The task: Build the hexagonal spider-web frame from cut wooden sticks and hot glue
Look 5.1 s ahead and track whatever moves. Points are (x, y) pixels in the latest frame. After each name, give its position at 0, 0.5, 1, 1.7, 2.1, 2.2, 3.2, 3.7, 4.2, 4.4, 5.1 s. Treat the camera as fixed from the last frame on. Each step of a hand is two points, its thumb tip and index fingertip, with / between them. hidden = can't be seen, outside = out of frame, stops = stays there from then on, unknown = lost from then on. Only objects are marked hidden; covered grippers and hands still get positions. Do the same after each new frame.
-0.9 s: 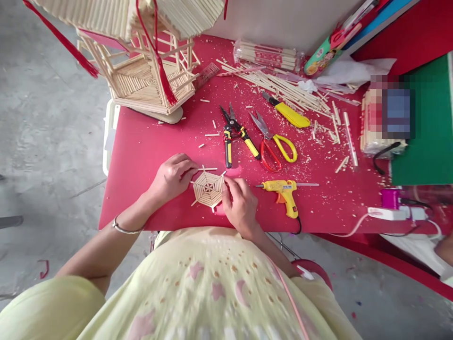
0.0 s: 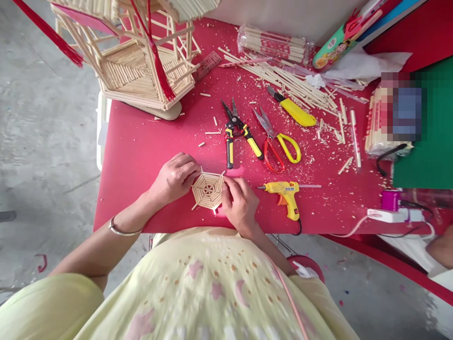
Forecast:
red and yellow handled scissors: (273, 138) (273, 138) (273, 138) (273, 138) (273, 138) (273, 138) (273, 138) (273, 138) (272, 135) (275, 136) (235, 162)
short wooden stick: (210, 174) (209, 174) (209, 174) (209, 174) (210, 174) (210, 174) (210, 175) (203, 162) (216, 128) stops
left hand: (197, 172)/(201, 175) (195, 171)/(200, 175) (195, 170)/(199, 174) (196, 170)/(199, 174) (196, 170)/(199, 175) (196, 170)/(200, 175) (197, 170)/(200, 175) (193, 162)/(192, 164) (211, 139)/(205, 141) (210, 139)/(203, 142) (214, 143)/(204, 143)
right hand: (225, 187)/(223, 177) (226, 187)/(222, 177) (226, 187)/(222, 178) (226, 187)/(222, 178) (226, 187)/(222, 178) (226, 187)/(222, 178) (226, 187)/(223, 178) (239, 176)/(238, 161) (271, 152)/(281, 135) (275, 154)/(285, 127) (226, 175)/(235, 151)

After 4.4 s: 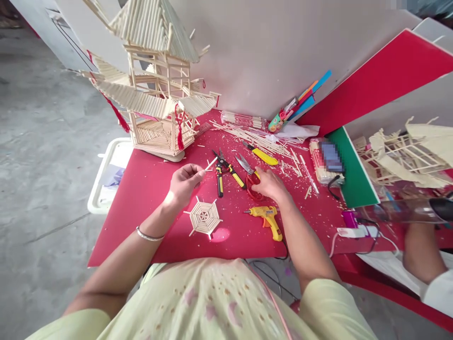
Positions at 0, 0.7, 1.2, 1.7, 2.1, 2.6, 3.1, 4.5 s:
red and yellow handled scissors: (251, 172) (225, 188) (222, 188) (223, 187) (259, 171) stops
black and yellow cutting pliers: (224, 168) (224, 168) (224, 168) (224, 168) (224, 168) (223, 170) (230, 181) (214, 186)
left hand: (208, 172)/(202, 175) (210, 174)/(203, 175) (212, 176)/(204, 177) (212, 178)/(211, 178) (206, 172)/(203, 171) (203, 172)/(201, 173) (200, 170)/(198, 172) (202, 174)/(200, 179)
right hand: (253, 184)/(257, 166) (218, 198)/(224, 181) (214, 197)/(219, 182) (217, 197)/(222, 182) (257, 176)/(264, 167) (218, 187)/(235, 168) (245, 201)/(217, 188) (224, 205)/(224, 176)

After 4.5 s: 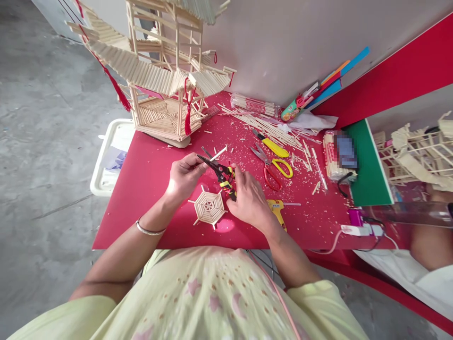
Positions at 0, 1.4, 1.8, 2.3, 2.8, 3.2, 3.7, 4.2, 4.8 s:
red and yellow handled scissors: (270, 163) (270, 163) (270, 163) (270, 163) (270, 163) (269, 165) (276, 166) (234, 179) (225, 179)
black and yellow cutting pliers: (224, 177) (234, 186) (241, 189) (231, 203) (239, 157) stops
short wooden stick: (216, 156) (219, 163) (215, 160) (216, 162) (215, 166) (214, 167) stops
left hand: (211, 163)/(208, 168) (216, 170)/(216, 167) (217, 169)/(214, 159) (215, 167)/(213, 161) (221, 170)/(218, 170) (219, 167)/(216, 167) (217, 166)/(211, 167) (219, 168)/(213, 167) (218, 169)/(216, 166)
right hand: (231, 196)/(234, 166) (236, 213)/(234, 204) (242, 215)/(229, 196) (242, 235)/(222, 223) (240, 166)/(251, 153) (277, 177)/(278, 159) (277, 174)/(285, 158) (230, 189)/(234, 168) (224, 191)/(225, 170)

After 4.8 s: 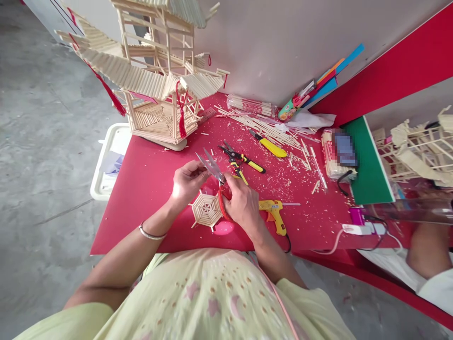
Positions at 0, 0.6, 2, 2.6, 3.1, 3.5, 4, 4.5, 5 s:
red and yellow handled scissors: (222, 181) (223, 182) (244, 168) (265, 172) stops
yellow hot glue gun: (272, 210) (272, 210) (272, 210) (272, 210) (280, 216) (258, 213) (247, 199) (244, 197) (234, 188)
short wooden stick: (208, 171) (208, 169) (213, 169) (208, 177) (199, 185) (199, 189) (207, 189) stops
left hand: (214, 171)/(212, 169) (212, 170)/(211, 168) (217, 174)/(213, 171) (211, 180)/(209, 179) (201, 189)/(198, 190) (201, 192)/(196, 195) (206, 190)/(203, 191) (199, 194)/(198, 195) (201, 192)/(199, 196)
right hand: (221, 193)/(222, 172) (222, 193)/(224, 176) (240, 176)/(244, 168) (274, 205)/(273, 198) (277, 225)/(277, 220) (248, 211)/(251, 212) (228, 215)/(241, 209) (240, 210)/(245, 209) (228, 200)/(239, 196)

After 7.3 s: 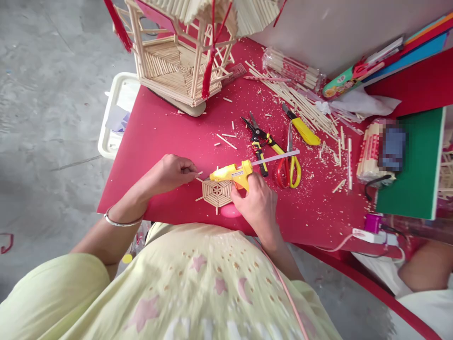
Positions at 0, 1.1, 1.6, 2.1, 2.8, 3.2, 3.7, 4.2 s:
yellow hot glue gun: (236, 175) (246, 172) (249, 174) (251, 175) (251, 174) (254, 170) (254, 170) (257, 168)
short wooden stick: (198, 175) (198, 159) (204, 165) (203, 165) (205, 166) (208, 169) (209, 171) (211, 174)
left hand: (198, 173)/(193, 177) (202, 156)/(196, 165) (205, 160)/(199, 164) (207, 165)/(201, 167) (208, 167)/(202, 169) (209, 173)/(205, 171) (210, 174)/(206, 173) (213, 177)/(209, 175)
right hand: (236, 185)/(242, 179) (244, 183)/(250, 175) (248, 185)/(257, 174) (250, 186)/(257, 177) (250, 185)/(257, 176) (252, 182)/(259, 174) stops

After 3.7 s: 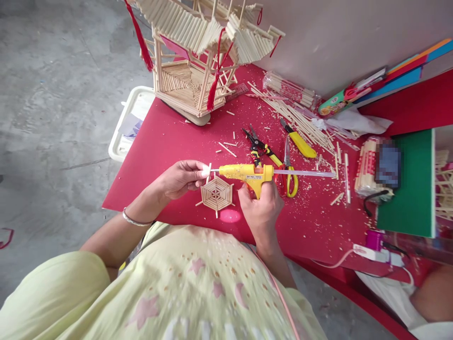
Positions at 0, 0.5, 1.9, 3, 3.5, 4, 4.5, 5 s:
yellow hot glue gun: (251, 175) (253, 173) (283, 210) stops
left hand: (210, 175)/(206, 174) (212, 178)/(209, 177) (206, 180)/(208, 181) stops
right hand: (248, 185)/(255, 175) (250, 184)/(257, 176) (216, 211)/(211, 199) stops

